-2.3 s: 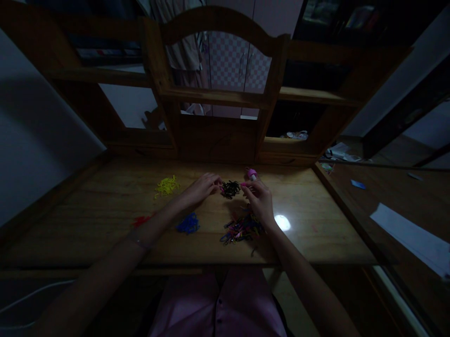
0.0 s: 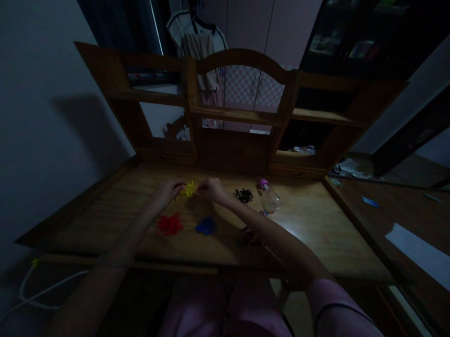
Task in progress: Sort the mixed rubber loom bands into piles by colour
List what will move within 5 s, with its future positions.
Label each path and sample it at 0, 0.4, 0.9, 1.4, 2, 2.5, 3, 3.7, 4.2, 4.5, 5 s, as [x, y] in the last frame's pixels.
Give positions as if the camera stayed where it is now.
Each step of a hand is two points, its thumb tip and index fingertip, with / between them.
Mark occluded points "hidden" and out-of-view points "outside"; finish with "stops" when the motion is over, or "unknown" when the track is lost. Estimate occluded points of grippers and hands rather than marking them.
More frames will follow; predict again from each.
left hand: [185, 187]/[188, 186] [187, 185]/[189, 186] [179, 182]/[180, 182] [188, 184]/[187, 184] [204, 183]/[209, 181] [220, 195]/[228, 195] [239, 238]/[245, 239] stops
right hand: [202, 191]/[199, 192] [212, 184]/[208, 184] [236, 185]/[232, 187] [249, 199]/[245, 201] [246, 214]/[234, 216] [259, 199]/[248, 198] [285, 223]/[279, 218] [271, 249]/[269, 251] [268, 246]/[265, 246] [271, 239]/[268, 238] [262, 234]/[256, 232]

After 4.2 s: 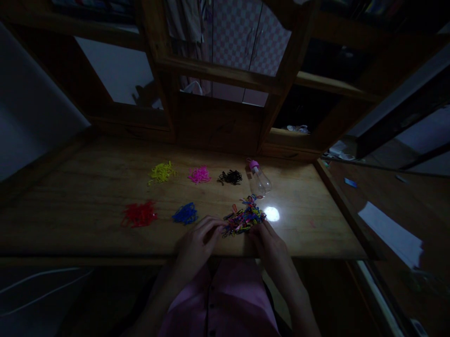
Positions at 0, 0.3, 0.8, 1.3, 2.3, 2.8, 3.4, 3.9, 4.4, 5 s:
pink loom band: hidden hidden hidden [250, 217] [244, 219] [214, 206] [221, 188] [188, 210] [177, 191] [206, 178]
left hand: [221, 228]/[229, 226] [220, 228]/[228, 228] [220, 227]/[228, 228] [220, 228]/[228, 228] [238, 227]/[249, 216] [214, 212]/[213, 208] [224, 191]/[223, 188] [192, 211]/[190, 210] [181, 193]/[181, 192] [207, 185]/[211, 183]
right hand: [254, 234]/[250, 234] [258, 228]/[255, 227] [248, 222]/[242, 220] [255, 220]/[253, 218] [248, 226]/[244, 220] [242, 204]/[242, 209] [225, 184]/[225, 188] [228, 180]/[229, 182] unknown

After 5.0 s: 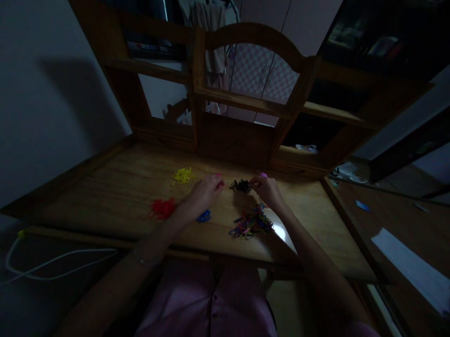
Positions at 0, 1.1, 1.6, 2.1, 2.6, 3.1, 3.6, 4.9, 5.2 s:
small bunch of blue loom bands: hidden [228, 227] [233, 224] [236, 212] [239, 219] [223, 229] stops
left hand: [222, 189]/[226, 188] [228, 224]/[228, 222] [233, 218]/[240, 214] [250, 208]/[250, 206] [242, 208]/[246, 199] [224, 222]/[226, 219] [224, 223]/[224, 222] stops
right hand: [252, 185]/[249, 184] [257, 217]/[251, 216] [261, 210]/[257, 207] [257, 214]/[256, 213] [258, 219]/[257, 216] [270, 209]/[265, 205] [268, 207]/[266, 206] unknown

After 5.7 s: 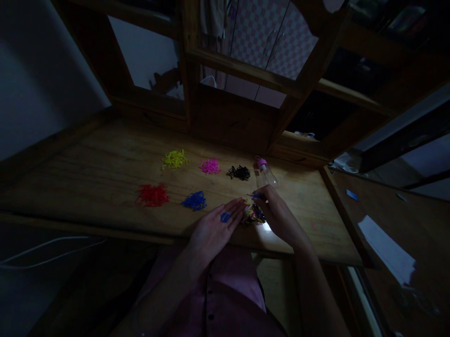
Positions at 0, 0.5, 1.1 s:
right hand: [258, 200]/[254, 199] [256, 211]/[250, 203] [247, 221]/[243, 220]

